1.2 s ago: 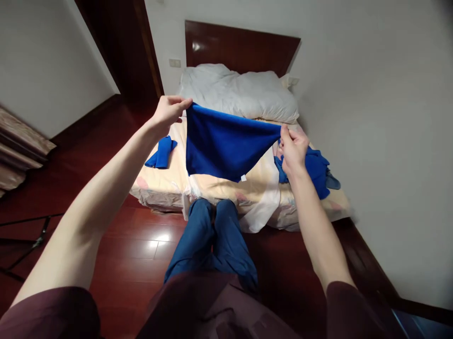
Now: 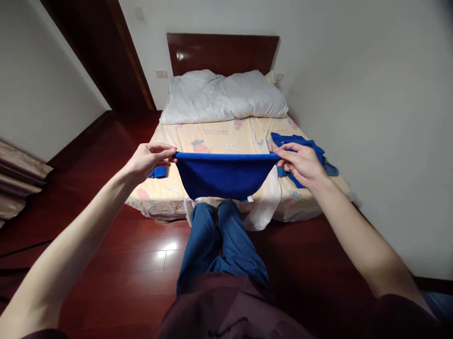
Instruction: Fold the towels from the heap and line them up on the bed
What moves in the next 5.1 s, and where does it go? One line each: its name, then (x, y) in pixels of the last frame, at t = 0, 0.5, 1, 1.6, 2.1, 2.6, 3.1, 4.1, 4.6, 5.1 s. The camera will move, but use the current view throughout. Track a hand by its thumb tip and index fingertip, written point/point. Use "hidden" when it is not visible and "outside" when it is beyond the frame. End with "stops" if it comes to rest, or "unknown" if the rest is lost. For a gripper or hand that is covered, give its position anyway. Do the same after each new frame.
blue towel with white tag: (224, 175) (219, 158) (217, 166) (217, 178) (217, 180) (218, 182) (218, 182) (219, 188) (218, 186) (218, 179)
left hand: (177, 151)/(174, 151) (196, 128)/(190, 123) (196, 178)/(192, 178) (195, 190)/(193, 193) (200, 194)/(195, 198) (198, 198)/(194, 201) (200, 187)/(197, 191) (202, 161)/(201, 161) (201, 157)/(200, 157) (200, 153)/(200, 152)
right hand: (272, 150)/(279, 151) (253, 123)/(260, 127) (241, 177)/(245, 180) (242, 192)/(243, 196) (238, 194)/(240, 194) (240, 199)/(242, 199) (238, 189)/(239, 188) (232, 162)/(232, 163) (233, 158)/(235, 158) (231, 150)/(230, 151)

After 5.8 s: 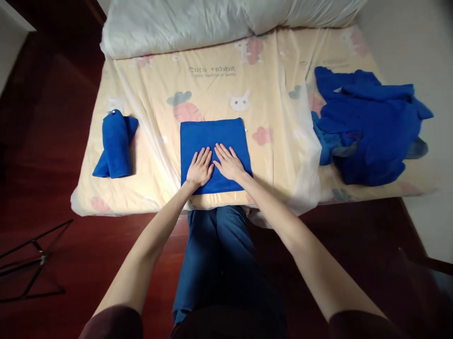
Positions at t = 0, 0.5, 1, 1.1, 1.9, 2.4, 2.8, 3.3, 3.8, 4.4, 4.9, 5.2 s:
blue towel with white tag: (214, 151) (214, 151) (214, 151) (214, 151) (214, 151) (214, 156) (217, 165) (217, 166) (217, 160) stops
left hand: (212, 162)/(211, 148) (216, 179)/(216, 164) (194, 196)/(193, 180) (190, 197)/(192, 181) (185, 193)/(192, 183) (181, 200)/(190, 186) (181, 209)/(191, 196) (181, 206)/(191, 197) (181, 195)/(182, 191) (182, 193)/(180, 190) (183, 195)/(184, 190) (192, 200)/(193, 187)
right hand: (215, 157)/(215, 143) (218, 178)/(217, 162) (248, 189)/(245, 176) (249, 193)/(243, 180) (252, 189)/(244, 178) (254, 190)/(245, 181) (258, 200)/(250, 193) (252, 199)/(245, 190) (253, 188)/(252, 187) (253, 185)/(253, 182) (256, 180)/(260, 177) (260, 188)/(257, 182)

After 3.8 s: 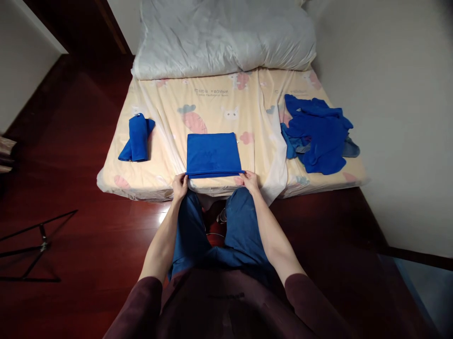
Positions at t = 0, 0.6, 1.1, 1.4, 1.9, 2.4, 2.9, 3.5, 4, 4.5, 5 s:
left hand: (186, 175)/(187, 174) (187, 174)/(185, 173) (188, 175)/(188, 173) (194, 179)/(195, 170) (195, 179)/(194, 167) (192, 177)/(194, 167) (187, 171)/(188, 168) (188, 170)/(186, 168) (191, 175)/(194, 169) (191, 175)/(192, 165) (189, 173)/(191, 166)
right hand: (239, 173)/(239, 173) (239, 169)/(241, 171) (242, 167)/(245, 167) (244, 171)/(242, 168) (239, 176)/(236, 166) (240, 174)/(236, 164) (242, 169)/(239, 164) (241, 167)/(242, 167) (238, 170)/(233, 167) (238, 172)/(235, 162) (241, 170)/(237, 163)

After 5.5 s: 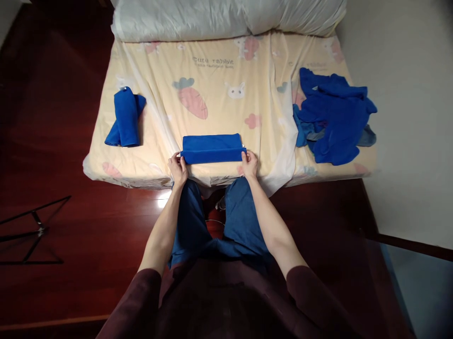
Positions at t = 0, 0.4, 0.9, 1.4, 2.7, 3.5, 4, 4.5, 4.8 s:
left hand: (182, 158)/(180, 153) (181, 157)/(180, 154) (188, 161)/(184, 153) (194, 165)/(191, 152) (180, 156)/(180, 153) (193, 166)/(186, 151) (195, 165)/(196, 158) (194, 156)/(196, 154) (193, 159)/(199, 146)
right hand: (243, 152)/(243, 153) (242, 153)/(243, 154) (244, 154)/(242, 150) (234, 160)/(235, 152) (242, 152)/(243, 151) (235, 162)/(237, 151) (241, 167)/(241, 167) (235, 146)/(237, 150) (223, 129)/(228, 126)

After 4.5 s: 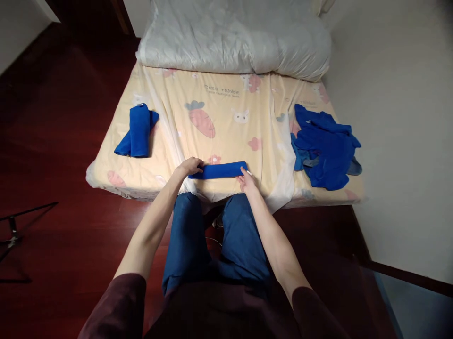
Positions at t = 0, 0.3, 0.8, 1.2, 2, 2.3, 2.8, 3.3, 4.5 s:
blue towel with white tag: (218, 170) (219, 159) (182, 130) (158, 132) (165, 129) stops
blue towel: (332, 154) (332, 154) (332, 154) (332, 154) (332, 154) (332, 154) (332, 154) (334, 154) (264, 190)
left hand: (201, 171)/(202, 169) (200, 174)/(207, 162) (175, 159)/(174, 155) (159, 157)/(157, 155) (198, 232)/(194, 215) (200, 211)/(195, 194) (198, 201)/(191, 191) (198, 203)/(192, 191) (220, 203)/(216, 189)
right hand: (241, 164)/(242, 169) (234, 149)/(237, 147) (177, 121)/(178, 108) (139, 121)/(141, 109) (231, 198)/(230, 193) (243, 210)/(239, 206) (307, 182)/(311, 175) (330, 169)/(332, 165) (225, 199)/(216, 181)

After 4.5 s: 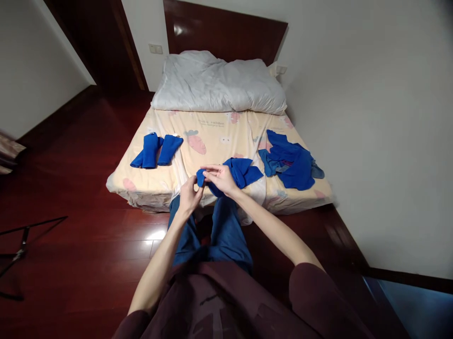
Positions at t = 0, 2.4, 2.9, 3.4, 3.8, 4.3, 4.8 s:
blue towel: (232, 176) (186, 243) (126, 299) (133, 245) (174, 188) (203, 177) (214, 184)
right hand: (202, 172)/(200, 167) (191, 235)/(166, 238) (195, 242)/(190, 242) (229, 205)/(223, 204) (251, 183)/(250, 182) (276, 170)/(275, 168) (284, 176)/(282, 175)

